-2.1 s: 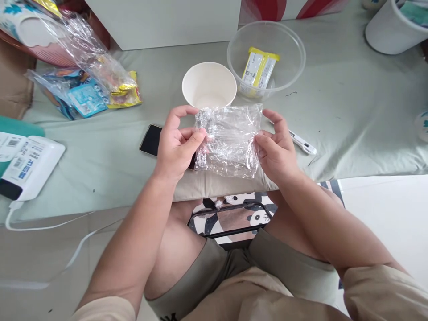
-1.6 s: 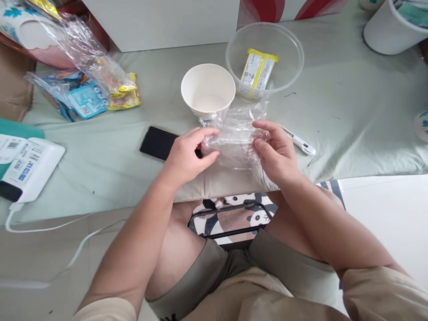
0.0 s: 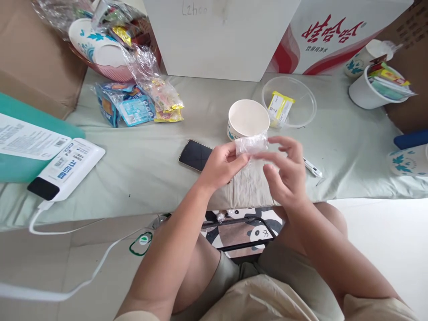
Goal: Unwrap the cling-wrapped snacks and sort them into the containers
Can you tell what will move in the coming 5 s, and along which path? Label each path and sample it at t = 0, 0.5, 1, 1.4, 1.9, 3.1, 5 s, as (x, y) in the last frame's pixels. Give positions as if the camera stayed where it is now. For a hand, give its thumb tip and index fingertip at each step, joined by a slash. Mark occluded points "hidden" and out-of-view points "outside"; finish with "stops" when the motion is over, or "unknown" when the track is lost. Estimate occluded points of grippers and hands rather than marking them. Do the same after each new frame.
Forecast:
clear cling film: (251, 145) (252, 119) hidden hidden hidden (265, 122) (265, 122)
clear cling film: (156, 85) (156, 85) (157, 89) (163, 83) (260, 152) hidden (264, 134)
bunch of yellow snack bars: (166, 96) (166, 96) (163, 96) (169, 92) (252, 160) hidden (262, 135)
white utility knife: (312, 168) (312, 168) hidden hidden hidden (299, 156) (282, 175)
left hand: (254, 154)/(250, 158) (235, 140)/(232, 149) (184, 121)/(183, 149) (161, 119)/(166, 146) (247, 186)/(249, 165) unknown
right hand: (258, 164)/(251, 153) (250, 122)/(252, 117) (162, 107)/(167, 87) (172, 109)/(172, 89) (259, 180)/(286, 145) (300, 163)/(300, 156) (284, 172)/(272, 184)

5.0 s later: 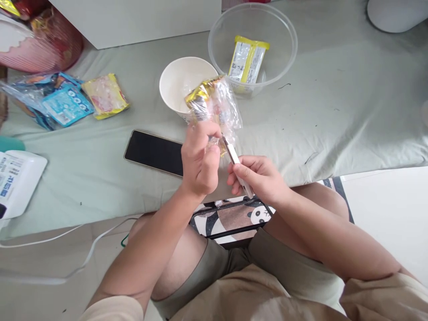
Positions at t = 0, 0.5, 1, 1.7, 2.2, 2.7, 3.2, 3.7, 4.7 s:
clear cling film: (215, 109) (163, 106) (243, 152) (234, 124) (225, 131) (246, 134) (239, 128) (247, 147) (244, 128)
bunch of yellow snack bars: (211, 111) (164, 108) (232, 153) (230, 131) (223, 133) (240, 138) (216, 122) (239, 142) (234, 139)
white utility knife: (237, 166) (256, 146) (268, 141) (290, 134) stops
left hand: (218, 146)/(219, 141) (168, 142)/(160, 128) (231, 163)/(229, 126) (227, 145)/(228, 133) (218, 138)/(212, 128) (250, 168)/(236, 124) (227, 134)/(192, 107) (245, 161)/(230, 131) (254, 151)/(228, 148)
right hand: (228, 164)/(230, 177) (250, 154)/(247, 154) (251, 160)/(262, 132) (247, 159)/(240, 151) (247, 195)/(242, 206) (245, 157)/(249, 161) (286, 132)/(296, 142) (255, 150)/(261, 139) (239, 155)/(241, 155)

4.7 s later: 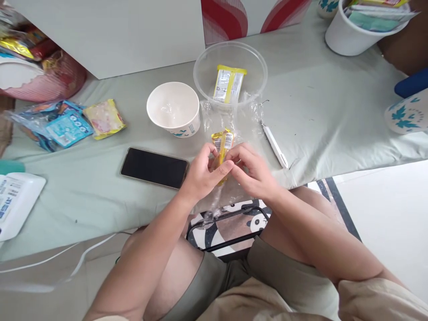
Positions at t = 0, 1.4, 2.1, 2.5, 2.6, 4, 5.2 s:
clear cling film: (227, 143) (166, 159) (193, 159) (213, 157) (212, 158) (208, 201) (217, 154)
bunch of yellow snack bars: (223, 152) (255, 38) (226, 81) stops
left hand: (236, 162)/(216, 161) (118, 138)/(129, 157) (126, 138)/(160, 136) (147, 156)/(148, 150) (140, 158)/(130, 139) (167, 154)/(156, 168) (208, 174)/(207, 163)
right hand: (225, 166)/(227, 166) (251, 34)/(276, 6) (238, 141)/(237, 150) (285, 130)/(279, 120) (295, 130)/(289, 115) (266, 146)/(270, 133) (224, 174)/(218, 146)

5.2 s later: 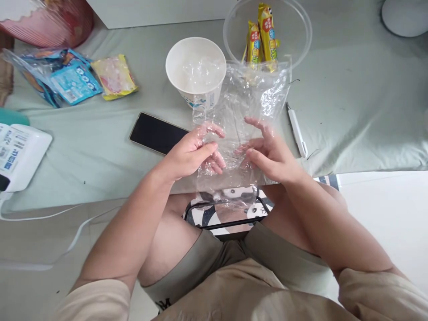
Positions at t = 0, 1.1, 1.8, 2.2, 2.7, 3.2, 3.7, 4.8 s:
clear cling film: (237, 129) (227, 158) (232, 144) (237, 140) (238, 140) (230, 150) (233, 165) (239, 151)
left hand: (224, 149)/(223, 138) (211, 150)/(201, 129) (222, 145)/(220, 140) (212, 155)/(217, 133) (220, 148)/(217, 138) (214, 152)/(209, 140) (211, 161)/(222, 140) (233, 160)/(236, 130)
right hand: (242, 151)/(238, 121) (244, 149)/(248, 124) (241, 147)/(242, 144) (250, 140)/(248, 137) (254, 139)/(251, 131) (249, 145)/(253, 148) (245, 161)/(239, 141) (242, 147)/(249, 128)

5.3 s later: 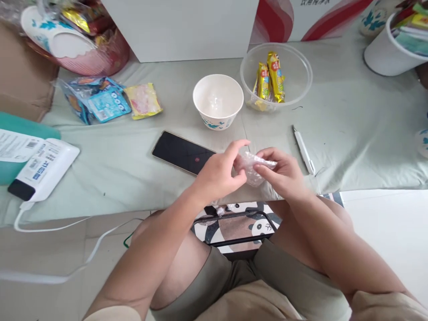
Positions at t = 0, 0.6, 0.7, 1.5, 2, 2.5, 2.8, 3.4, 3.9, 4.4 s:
clear cling film: (253, 164) (204, 62) (219, 96) (222, 112) (221, 109) (219, 105) stops
white utility knife: (304, 150) (304, 150) (304, 150) (304, 150) (304, 150) (304, 150) (304, 150) (294, 146) (273, 157) (265, 157)
yellow Nabati wafer packet: (143, 100) (143, 100) (143, 100) (143, 100) (142, 103) (194, 60) (262, 173) (255, 155) (252, 145) (247, 136)
clear cling film: (143, 100) (143, 100) (143, 100) (143, 100) (142, 103) (197, 59) (262, 173) (256, 155) (253, 145) (250, 136)
left hand: (239, 171)/(250, 146) (212, 147)/(212, 150) (212, 149)/(212, 152) (204, 147)/(204, 150) (149, 136)/(144, 145) (182, 134)/(192, 140) (270, 184)/(255, 136) (257, 156)/(249, 159) (249, 159)/(247, 148) (247, 150)/(239, 141)
right hand: (251, 166)/(256, 160) (231, 85)/(233, 76) (225, 99)/(222, 93) (226, 109)/(222, 101) (149, 119)/(139, 109) (209, 134)/(172, 55) (261, 200)/(255, 187) (298, 156)/(296, 148) (274, 161)/(267, 168) (267, 165)/(261, 172)

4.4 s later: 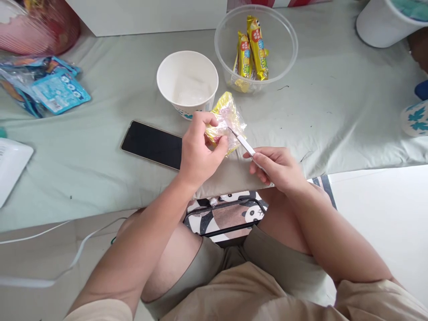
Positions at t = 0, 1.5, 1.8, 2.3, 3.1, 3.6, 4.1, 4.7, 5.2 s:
white utility knife: (246, 146) hidden (288, 122) stops
yellow Nabati wafer packet: (223, 123) (241, 155) (237, 133) (234, 128) (243, 136) (243, 138) (238, 133) (239, 136) (237, 142)
clear cling film: (226, 123) (253, 134) (241, 116) (235, 129) (248, 136) (248, 137) (259, 130) (250, 140) (248, 151)
left hand: (226, 139)/(215, 129) (240, 146)/(236, 120) (231, 134)/(219, 112) (226, 121)/(217, 112) (236, 141)/(222, 131) (235, 143)/(230, 138) (230, 134)/(221, 128) (240, 149)/(234, 148) (229, 163)/(230, 169)
right hand: (247, 155)/(243, 163) (281, 102)/(274, 112) (243, 141)/(249, 120) (242, 179)/(241, 183) (252, 132)/(258, 118) (254, 131)/(262, 119) (283, 117)/(285, 113) (258, 146)/(252, 146) (257, 161)/(249, 153)

